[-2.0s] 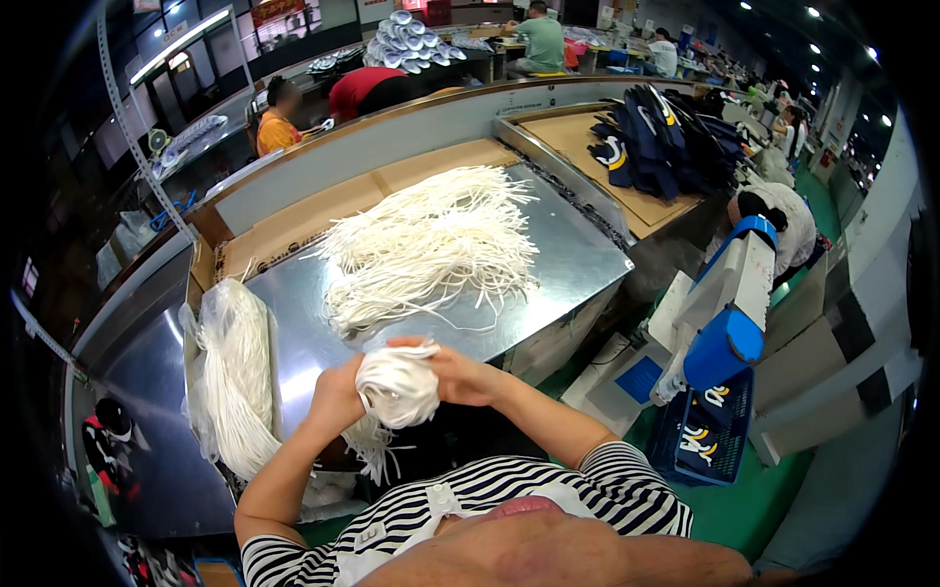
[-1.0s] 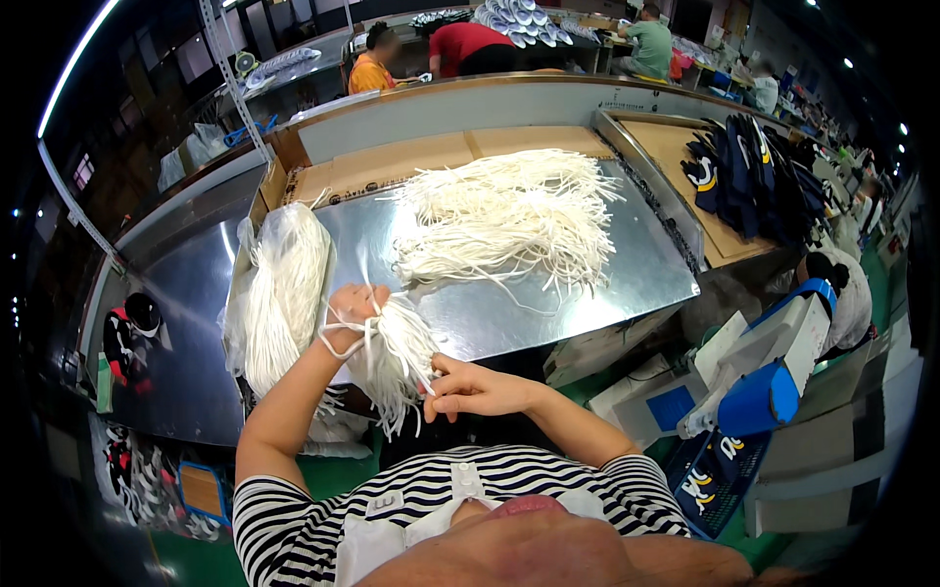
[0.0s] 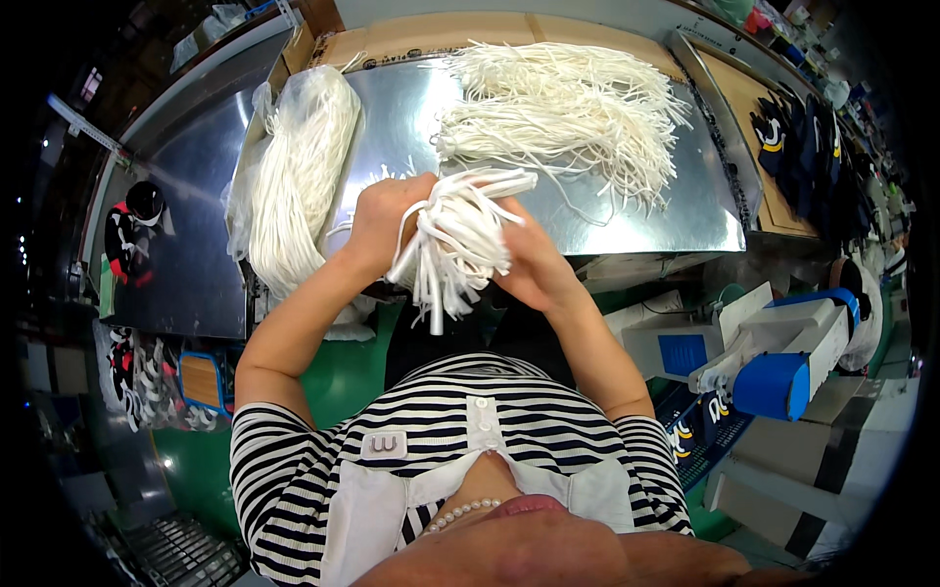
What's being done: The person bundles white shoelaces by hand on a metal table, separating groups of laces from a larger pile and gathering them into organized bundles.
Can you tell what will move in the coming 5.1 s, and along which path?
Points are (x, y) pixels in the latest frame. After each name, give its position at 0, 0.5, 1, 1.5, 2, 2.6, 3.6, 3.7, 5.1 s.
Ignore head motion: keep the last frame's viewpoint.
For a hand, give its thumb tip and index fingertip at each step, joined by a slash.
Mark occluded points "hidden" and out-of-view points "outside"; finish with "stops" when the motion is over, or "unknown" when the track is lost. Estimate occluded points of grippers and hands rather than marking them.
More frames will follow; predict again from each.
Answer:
bundle of white shoelaces: (455, 232) (430, 192) (421, 197) (433, 209) (440, 200) (439, 201) (423, 197) (429, 194) (423, 349)
left hand: (444, 210)/(430, 199) (442, 163)/(438, 162) (429, 154)/(428, 153) (446, 189)/(438, 163) (452, 180)/(452, 158) (453, 170)/(455, 161) (430, 151)/(438, 147) (427, 149)/(435, 145) (425, 359)/(448, 350)
right hand: (513, 211)/(472, 189) (461, 347)/(442, 340) (485, 344)/(464, 316) (509, 230)/(496, 224) (483, 249)/(467, 256) (495, 249)/(478, 229) (476, 290)/(452, 269) (476, 292)/(452, 273) (555, 362)/(536, 347)

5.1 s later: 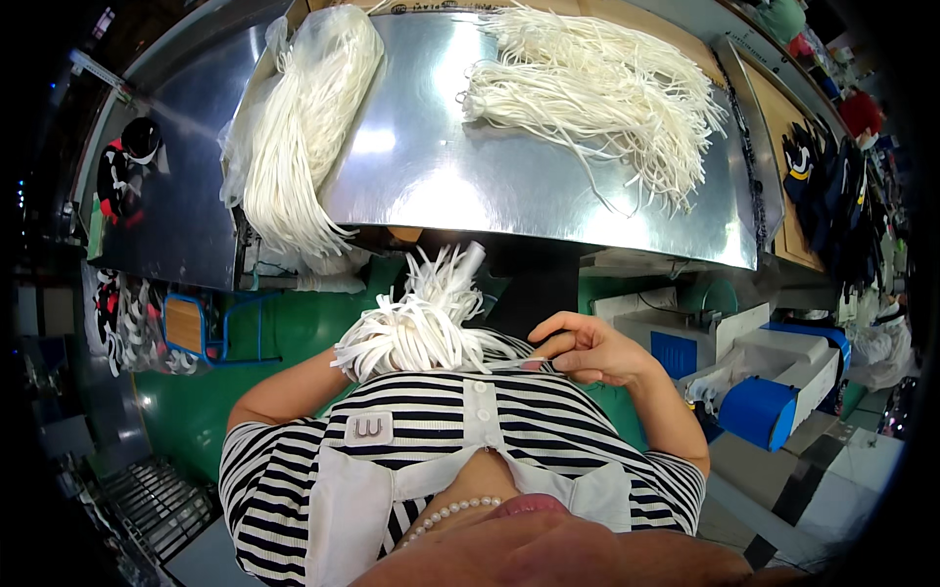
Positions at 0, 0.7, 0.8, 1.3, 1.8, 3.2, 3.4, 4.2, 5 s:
bundle of white shoelaces: (423, 323) (419, 243) (421, 241) (437, 240) (430, 225) (413, 223) (401, 217) (403, 222) (423, 228)
left hand: (423, 332)/(447, 324) (448, 256)/(457, 226) (451, 261)/(459, 228) (452, 247)/(455, 218) (442, 222)/(445, 201) (411, 209)/(411, 184) (399, 211)/(427, 188) (421, 214)/(421, 192) (405, 194)/(424, 182)
right hand: (560, 356)/(543, 337) (538, 225)/(522, 225) (542, 225)/(529, 212) (523, 258)/(515, 255) (514, 295)/(503, 262) (539, 259)/(532, 265) (532, 256)/(524, 246) (516, 247)/(506, 227) (508, 261)/(487, 234)

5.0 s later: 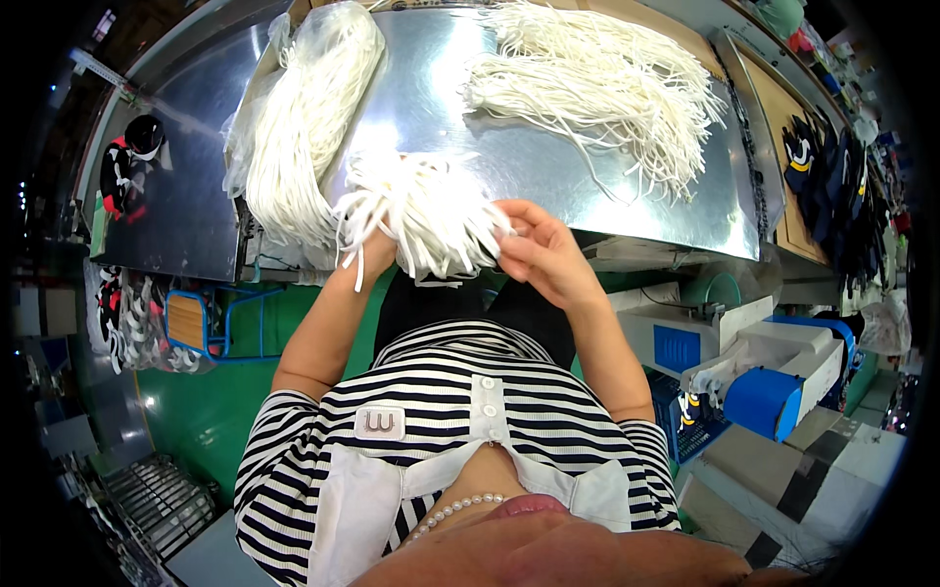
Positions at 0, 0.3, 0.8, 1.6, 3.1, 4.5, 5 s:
bundle of white shoelaces: (425, 213) (396, 196) (431, 208) (439, 199) stops
left hand: (407, 180)/(425, 170) (391, 173)/(415, 165) (413, 171)/(439, 167) (426, 156)/(455, 165) (450, 200)/(465, 169) (431, 156)/(450, 161) (428, 153)/(447, 157)
right hand: (508, 244)/(488, 218) (506, 240)/(491, 220) (514, 200)/(492, 196) (525, 197)/(514, 191) (543, 182)/(532, 173) (489, 224)/(481, 224) (514, 211)/(498, 211)

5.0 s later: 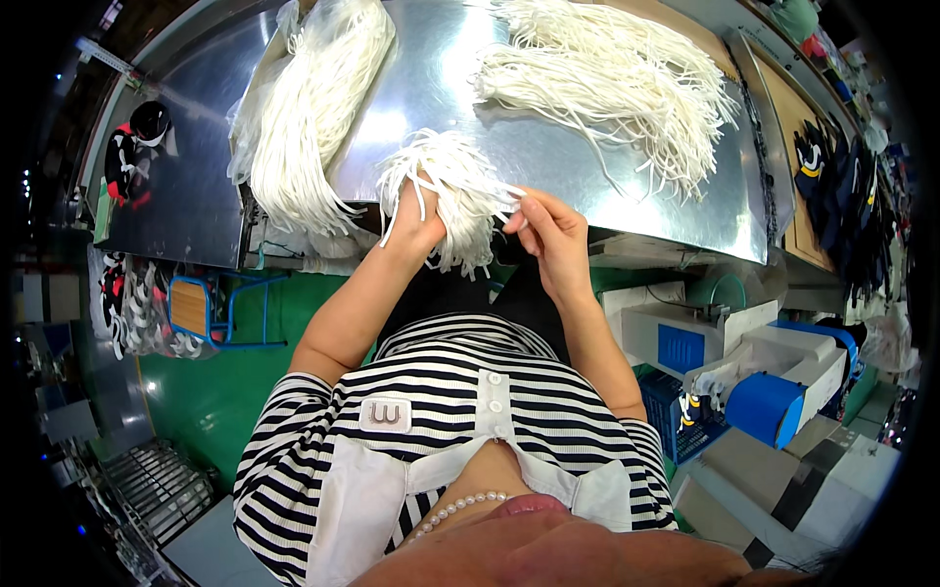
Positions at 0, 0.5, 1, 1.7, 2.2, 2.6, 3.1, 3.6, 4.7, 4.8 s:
bundle of white shoelaces: (451, 191) (439, 177) (442, 181) (460, 188) (451, 181) (467, 176) (491, 208) (475, 219) (456, 204) (464, 193)
left hand: (435, 142)/(455, 147) (417, 134)/(433, 136) (410, 134)/(440, 134) (431, 140)/(459, 141) (437, 138)/(456, 141) (494, 191)/(498, 171) (524, 211)/(529, 189) (474, 235)/(479, 219) (447, 188)/(452, 168) (448, 187)/(453, 168)
right hand: (522, 203)/(507, 203) (475, 300)/(454, 297) (526, 208)/(522, 190) (531, 185)/(519, 181) (499, 227)/(498, 227) (509, 209)/(530, 169) (509, 177)/(511, 132) (547, 221)/(539, 208) (520, 232)/(516, 214) (525, 232)/(525, 212)

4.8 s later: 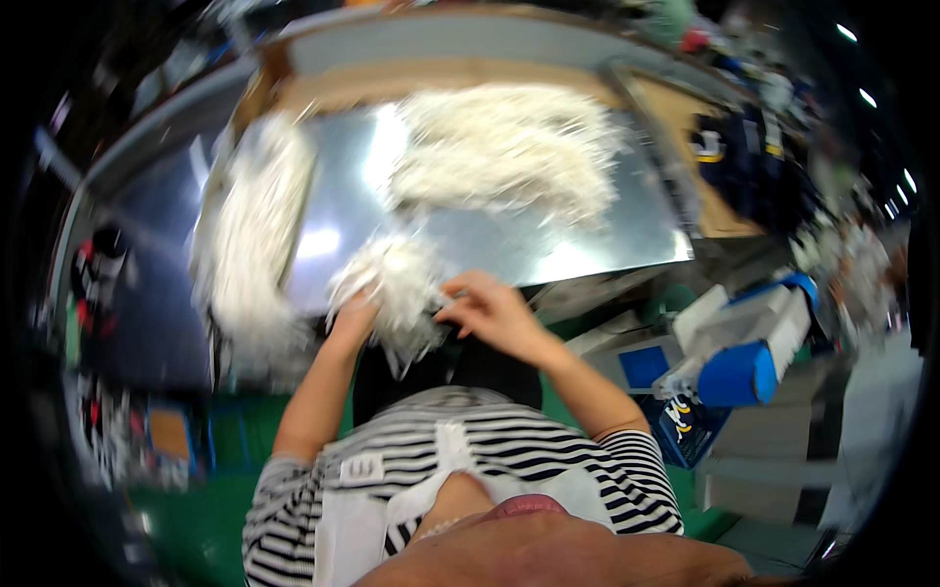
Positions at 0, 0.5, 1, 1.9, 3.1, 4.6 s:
bundle of white shoelaces: (397, 288) (392, 292) (373, 311) (395, 317) (395, 332) (395, 296)
left hand: (383, 285)/(385, 268) (395, 290)/(389, 267) (381, 308)/(372, 280) (413, 310)/(402, 295) (416, 323)/(407, 314) (413, 296)/(398, 284)
right hand: (453, 307)/(449, 290) (453, 290)/(449, 270) (443, 282)/(436, 274) (488, 348)/(479, 345) (474, 290)/(473, 294) (457, 290)/(456, 259)

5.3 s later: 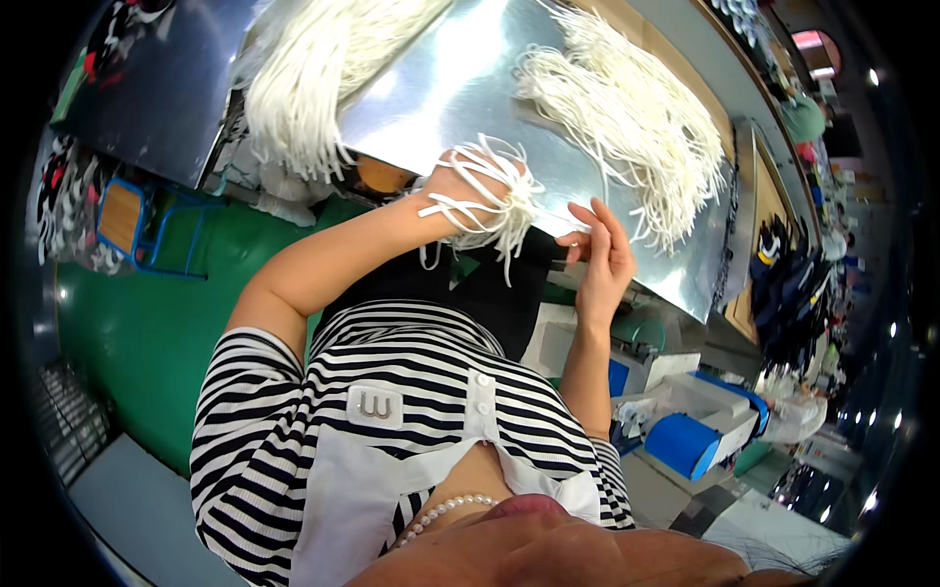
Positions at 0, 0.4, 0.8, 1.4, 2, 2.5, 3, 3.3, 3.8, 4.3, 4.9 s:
bundle of white shoelaces: (492, 200) (488, 203) (486, 193) (484, 172) (499, 200) (503, 206) (469, 200) (476, 201) (485, 202) (482, 190) (500, 212)
left hand: (518, 198)/(505, 181) (509, 191)/(498, 177) (487, 175)/(499, 162) (494, 138)/(511, 148) (501, 153)/(518, 164) (494, 154)/(515, 164) (474, 139)/(503, 154) (474, 144)/(503, 156) (474, 136)/(504, 151) (479, 135)/(503, 144) (504, 199)/(504, 180)
right hand: (603, 223)/(593, 202) (586, 227)/(584, 206) (591, 214)/(582, 195) (495, 237)/(501, 207) (580, 175)/(568, 174) (601, 153)/(585, 153) (589, 164)/(574, 162) (556, 185)/(551, 179) (590, 189)/(578, 184) (557, 211)/(543, 203) (611, 233)/(610, 218)

